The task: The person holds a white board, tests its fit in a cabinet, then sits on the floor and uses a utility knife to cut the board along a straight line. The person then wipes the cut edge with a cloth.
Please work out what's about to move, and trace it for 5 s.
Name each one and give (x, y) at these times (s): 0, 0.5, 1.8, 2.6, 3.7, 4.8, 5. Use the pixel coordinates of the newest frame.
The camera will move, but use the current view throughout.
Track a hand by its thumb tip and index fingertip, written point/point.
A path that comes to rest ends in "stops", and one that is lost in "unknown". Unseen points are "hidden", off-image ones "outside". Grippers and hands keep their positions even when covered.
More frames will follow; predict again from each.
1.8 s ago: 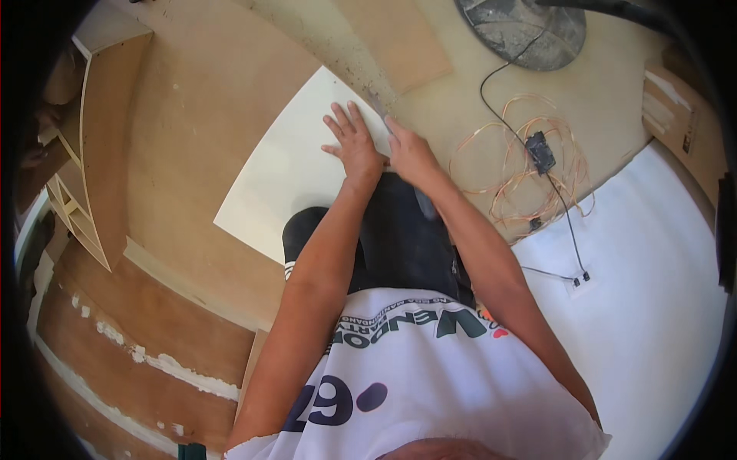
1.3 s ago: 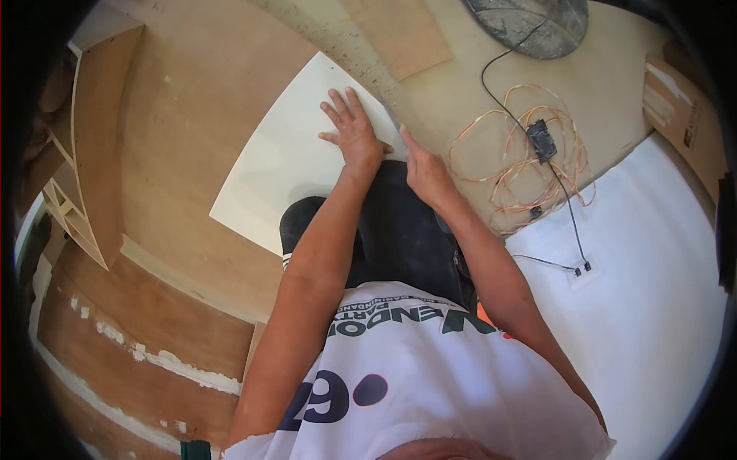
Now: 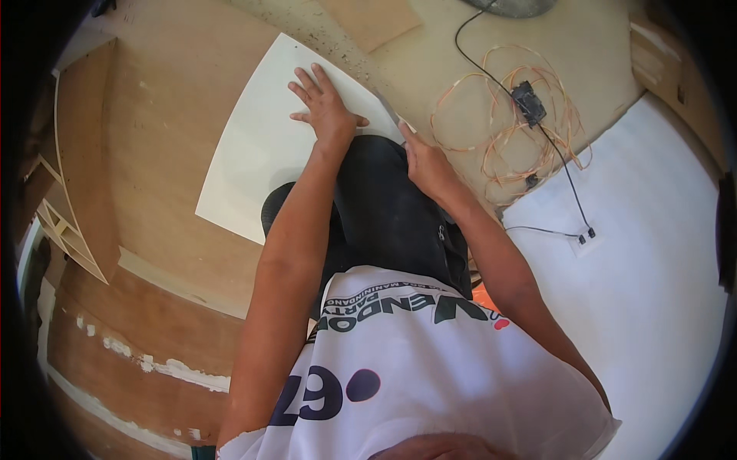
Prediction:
white laminate board: (282, 144) hidden (282, 146) (288, 153) (272, 154) (263, 149) (260, 148)
metal file with red and black handle: (407, 132) (415, 142) (421, 142) (377, 106) (366, 80) (336, 78) (326, 88)
right hand: (409, 147)/(405, 127) (418, 158)/(413, 135) (421, 149)/(418, 132) (364, 99)/(363, 81) (361, 84)/(364, 67) (325, 78)/(325, 61) (322, 79)/(321, 58)

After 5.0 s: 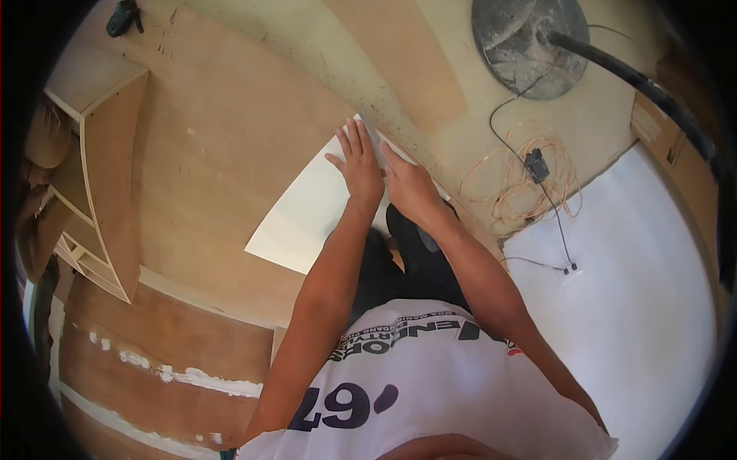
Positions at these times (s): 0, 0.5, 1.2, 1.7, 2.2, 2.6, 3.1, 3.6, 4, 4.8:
white laminate board: (320, 207) (325, 199) (335, 183) (337, 180) (347, 235) (348, 330) (352, 424) (333, 410) (358, 436) (420, 437)
metal file with red and black handle: (391, 172) (403, 149) (528, 285) (510, 357) (496, 346) (499, 328) (543, 347) (357, 409) (167, 394) (277, 405)
left hand: (372, 164)/(356, 126) (379, 166)/(357, 122) (308, 184)/(279, 172) (291, 184)/(266, 176) (293, 260)/(291, 255) (312, 385)/(309, 377) (361, 437)/(356, 432) (360, 421)/(360, 415) (385, 442)/(386, 438) (433, 443)/(436, 441)
right hand: (389, 165)/(385, 141) (405, 163)/(402, 141) (516, 292)/(526, 285) (497, 356)/(512, 340) (481, 353)/(490, 341) (494, 338)/(501, 328) (538, 356)/(546, 341) (477, 406)/(485, 394) (187, 415)/(185, 409) (277, 417)/(270, 412)

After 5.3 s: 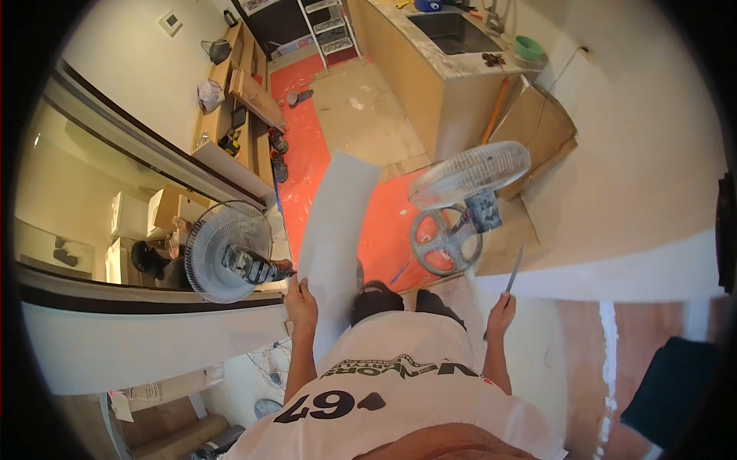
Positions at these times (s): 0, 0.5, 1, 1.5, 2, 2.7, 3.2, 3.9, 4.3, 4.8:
white laminate board: (334, 236) (307, 116) (304, 77) (302, 43) (304, 20) outside outside outside stops
metal file with red and black handle: (509, 287) (401, 114) (385, 82) (394, 10) (399, 2) stops
left hand: (302, 280)/(300, 274) (281, 141)/(281, 138) (282, 92)/(281, 94) (282, 56)/(281, 59) (284, 26)/(282, 30) outside outside outside stops
right hand: (505, 295)/(499, 299) (399, 115)/(396, 122) (383, 81)/(388, 85) (389, 12)/(393, 14) outside outside outside outside outside outside

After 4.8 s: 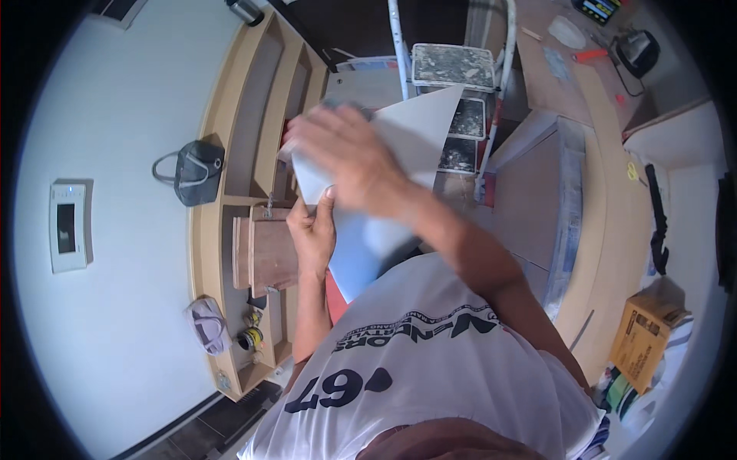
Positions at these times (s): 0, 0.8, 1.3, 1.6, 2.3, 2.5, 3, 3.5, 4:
white laminate board: (380, 219) (361, 205) (353, 234) (373, 220) (351, 233) (355, 222) (342, 212) (348, 207) (337, 216)
dark sandpaper pad: (328, 121) (397, 105) (354, 205) (442, 164) (380, 165) (441, 149) (423, 127) (418, 117) (334, 139)
left hand: (332, 192)/(331, 190) (324, 202)/(324, 197) (342, 212)/(339, 207) (342, 215)/(339, 213) (320, 216)/(317, 210) (310, 217)/(308, 213) (300, 205)/(299, 203) (307, 205)/(305, 203) (301, 205)/(299, 201)
right hand: (337, 153)/(316, 128) (407, 126)/(379, 101) (384, 201)/(355, 180) (457, 179)/(434, 153) (406, 190)/(377, 163) (451, 166)/(435, 136) (429, 142)/(405, 115) (412, 133)/(397, 110) (351, 153)/(334, 129)

